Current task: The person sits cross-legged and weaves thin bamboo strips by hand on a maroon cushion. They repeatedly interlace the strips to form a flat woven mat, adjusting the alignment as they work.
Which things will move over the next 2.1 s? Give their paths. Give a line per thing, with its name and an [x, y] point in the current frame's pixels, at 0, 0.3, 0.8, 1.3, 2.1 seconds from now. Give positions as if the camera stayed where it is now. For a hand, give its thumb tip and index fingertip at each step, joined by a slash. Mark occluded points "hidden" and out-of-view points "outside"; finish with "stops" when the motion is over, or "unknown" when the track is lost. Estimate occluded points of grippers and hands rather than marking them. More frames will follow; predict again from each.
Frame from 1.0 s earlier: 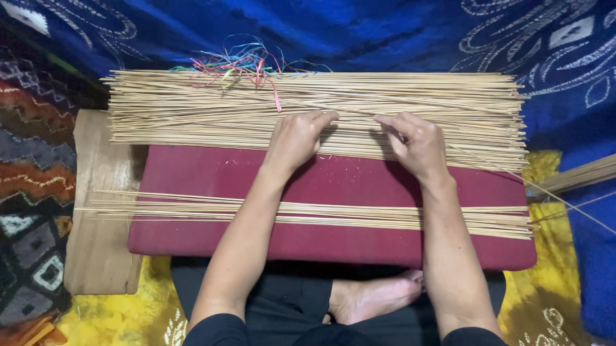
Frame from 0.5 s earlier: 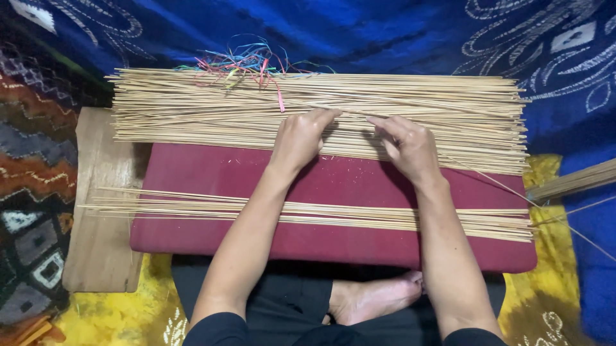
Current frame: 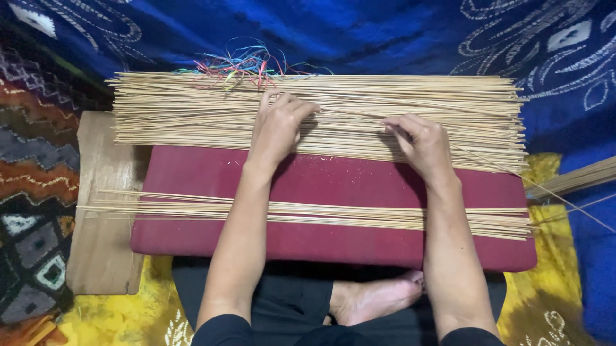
thin bamboo strip: [438, 141] [414, 144] [341, 148] [310, 166] hidden
left hand: [306, 119]/[322, 114] [334, 129]/[344, 128] [207, 135]/[220, 136] [262, 171]/[270, 166] [288, 205]/[291, 191]
right hand: [391, 131]/[380, 126] [369, 133]/[365, 123] [456, 166]/[451, 164] [422, 176]/[418, 171] [437, 202]/[434, 191]

